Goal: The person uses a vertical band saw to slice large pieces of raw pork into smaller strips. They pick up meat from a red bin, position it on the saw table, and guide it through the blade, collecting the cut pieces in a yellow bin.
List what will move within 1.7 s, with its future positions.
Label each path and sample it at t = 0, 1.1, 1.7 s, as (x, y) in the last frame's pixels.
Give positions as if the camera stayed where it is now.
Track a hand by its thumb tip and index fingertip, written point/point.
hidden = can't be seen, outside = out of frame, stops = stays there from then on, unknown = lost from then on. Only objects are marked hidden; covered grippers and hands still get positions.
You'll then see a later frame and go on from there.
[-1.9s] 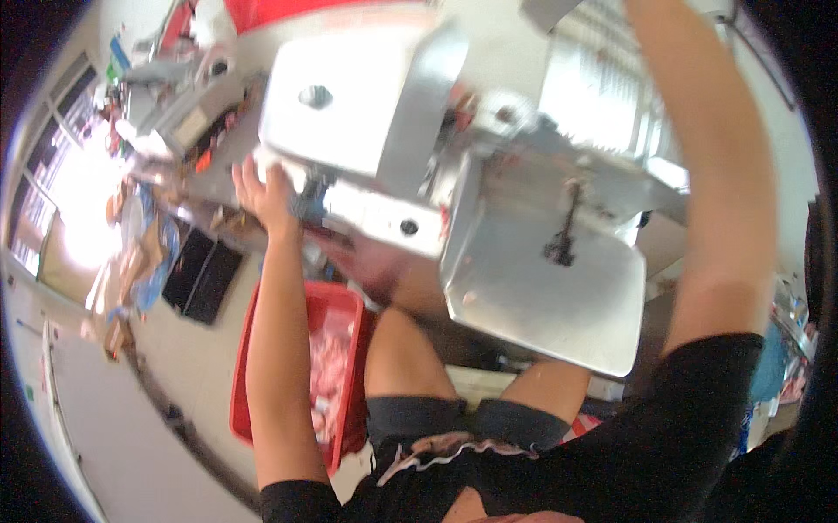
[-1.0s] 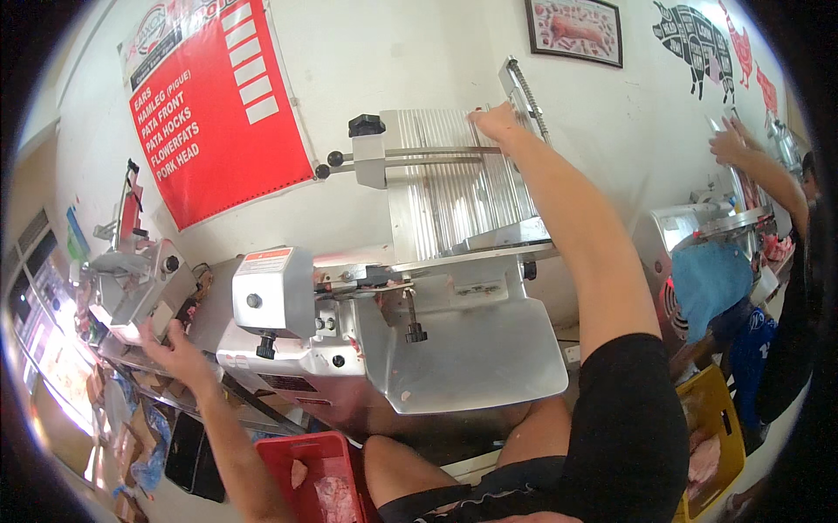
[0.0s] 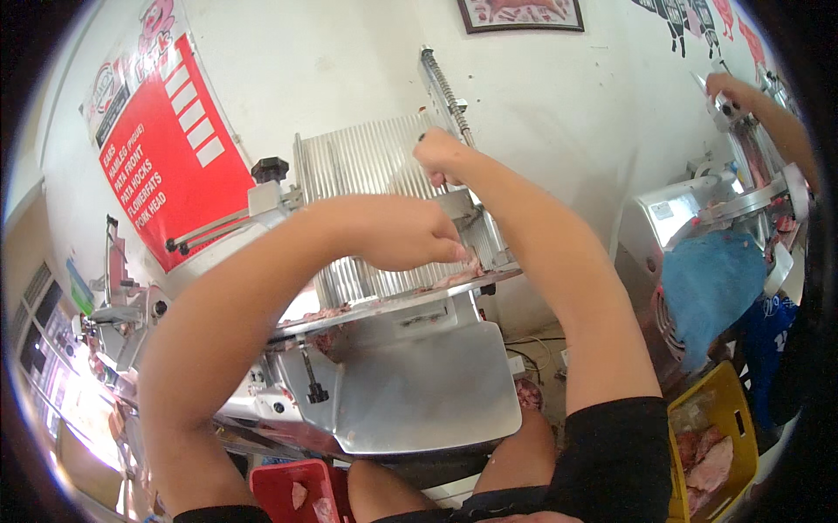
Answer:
thin strip of pork fat: (461, 271) (414, 215) (552, 213)
left hand: (464, 261)/(447, 254) (391, 229)/(390, 210) (316, 262)/(321, 128)
right hand: (422, 158)/(422, 163) (413, 184)/(424, 185) (551, 141)/(541, 138)

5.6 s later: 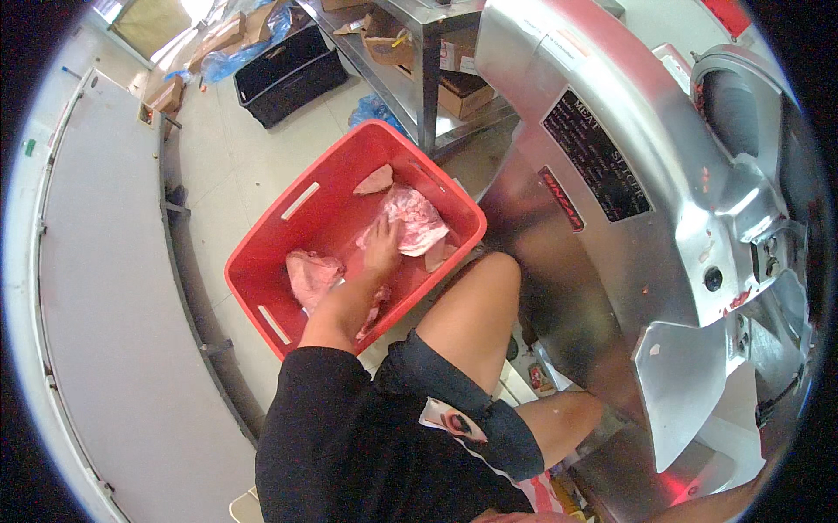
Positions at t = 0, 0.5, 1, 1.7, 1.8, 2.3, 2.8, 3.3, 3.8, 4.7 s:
large pork slab: (411, 220) (388, 216) (390, 220) outside hidden hidden hidden hidden hidden hidden
left hand: (392, 244)/(399, 218) (368, 234)/(369, 226) (383, 243)/(386, 237) (207, 46)/outside outside unknown

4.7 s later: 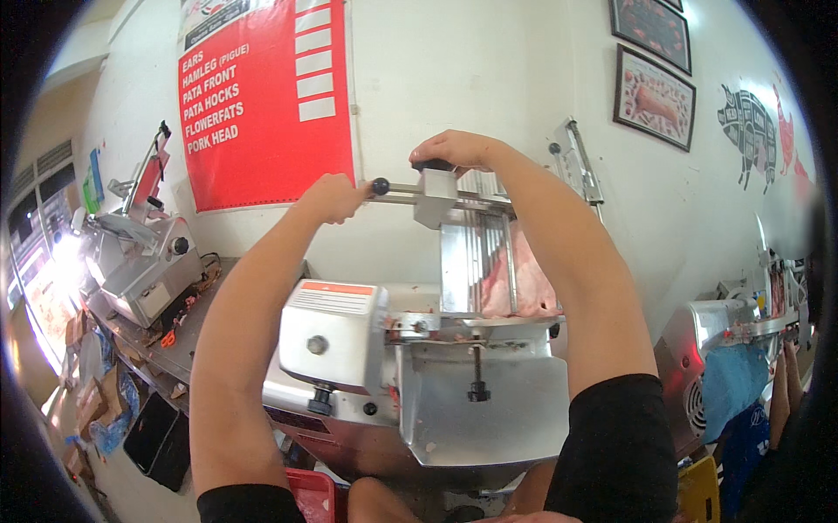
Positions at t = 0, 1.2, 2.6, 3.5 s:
left hand: (377, 183)/(347, 212) (339, 391)/(347, 377) (399, 315)/(417, 313) (409, 310)/(424, 313)
right hand: (416, 163)/(418, 165) (545, 370)/(537, 373) (442, 357)/(442, 333) (444, 357)/(446, 326)

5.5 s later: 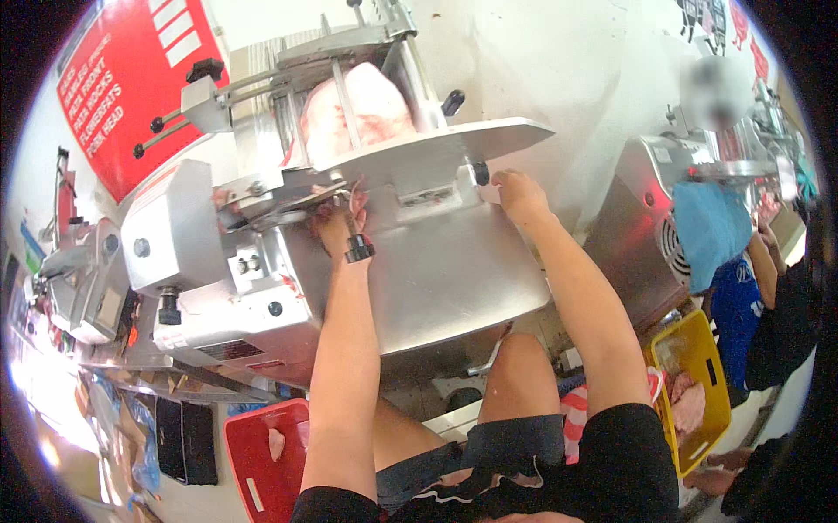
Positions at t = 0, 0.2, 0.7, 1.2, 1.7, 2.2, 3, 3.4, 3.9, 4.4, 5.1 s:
bunch of pork slices: (356, 209) (358, 211) (345, 214) (338, 221) (349, 222) (338, 220) (339, 214) (351, 225) (336, 220) (340, 236) (334, 220)
left hand: (338, 194)/(344, 189) (342, 194)/(352, 199) (337, 201)/(362, 202) (313, 205)/(321, 198) (335, 191)/(348, 198) (320, 200)/(328, 200) (332, 208)/(342, 200) (334, 197)/(347, 200) (313, 204)/(326, 203) (316, 202)/(324, 200) (314, 199)/(326, 194)
right hand: (503, 188)/(497, 184) (469, 202)/(463, 195) (367, 236)/(357, 218) (361, 244)/(356, 202) (357, 243)/(353, 198) (360, 248)/(355, 211) (359, 231)/(351, 198) (358, 228)/(358, 213) (355, 241)/(345, 207) (362, 247)/(361, 234) (348, 245)/(342, 195)

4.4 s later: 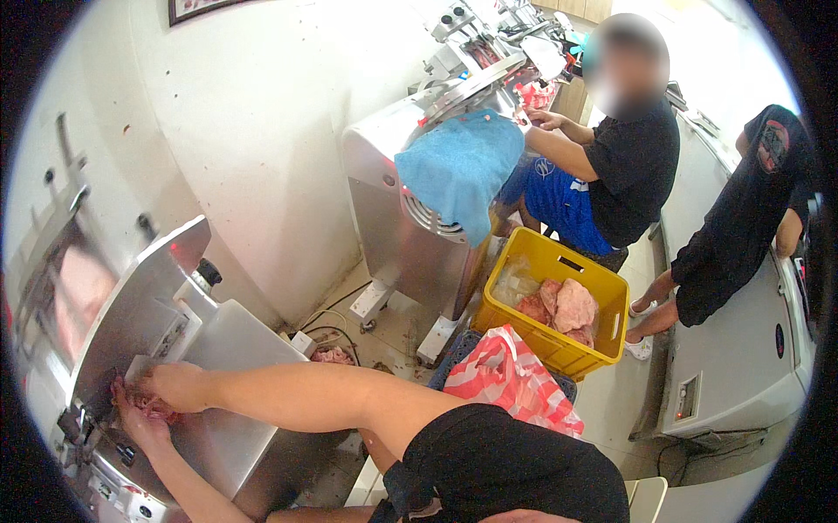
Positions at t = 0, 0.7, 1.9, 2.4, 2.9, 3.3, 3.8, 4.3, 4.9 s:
bunch of pork slices: (149, 405) (136, 395) (134, 396) (150, 397) (172, 396) (185, 378) (185, 383) (170, 384) (167, 358)
left hand: (117, 383)/(123, 374) (114, 381)/(121, 368) (117, 385)/(119, 371) (116, 374)/(124, 366) (129, 382)/(126, 375) (127, 370)/(127, 365) (127, 355)/(130, 353) (113, 373)/(114, 372) (132, 363)/(133, 359)
right hand: (164, 409)/(157, 397) (153, 416)/(120, 375) (146, 411)/(120, 375) (151, 403)/(137, 384) (187, 408)/(184, 391) (158, 355)/(158, 348) (147, 376)/(139, 365) (161, 406)/(130, 356) (192, 374)/(160, 343)

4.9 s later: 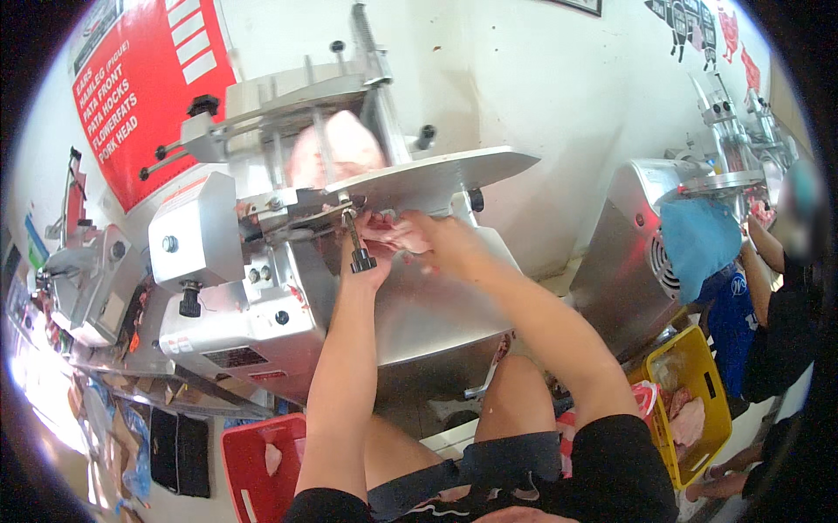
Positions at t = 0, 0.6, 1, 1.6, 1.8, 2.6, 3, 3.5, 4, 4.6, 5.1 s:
bunch of pork slices: (395, 235) (435, 241) (446, 242) stops
bunch of pork slices: hidden hidden hidden hidden (345, 223) (336, 254) (336, 236) (342, 256) (330, 254) (346, 245) (443, 233)
left hand: (366, 217)/(368, 215) (345, 216)/(346, 210) (351, 220)/(363, 217) (330, 220)/(339, 215) (325, 219)/(338, 213) (323, 225)/(326, 224) (321, 225)/(328, 222) (327, 231)/(336, 225) (311, 235)/(316, 230) (334, 224)/(341, 221) (374, 223)/(359, 217)
right hand: (422, 258)/(410, 219) (442, 281)/(428, 235) (372, 273)/(364, 237) (358, 279)/(358, 227) (354, 279)/(356, 213) (371, 281)/(364, 262) (357, 280)/(358, 212) (354, 281)/(347, 233) (359, 299)/(352, 255) (359, 275)/(353, 234) (469, 226)/(474, 213)

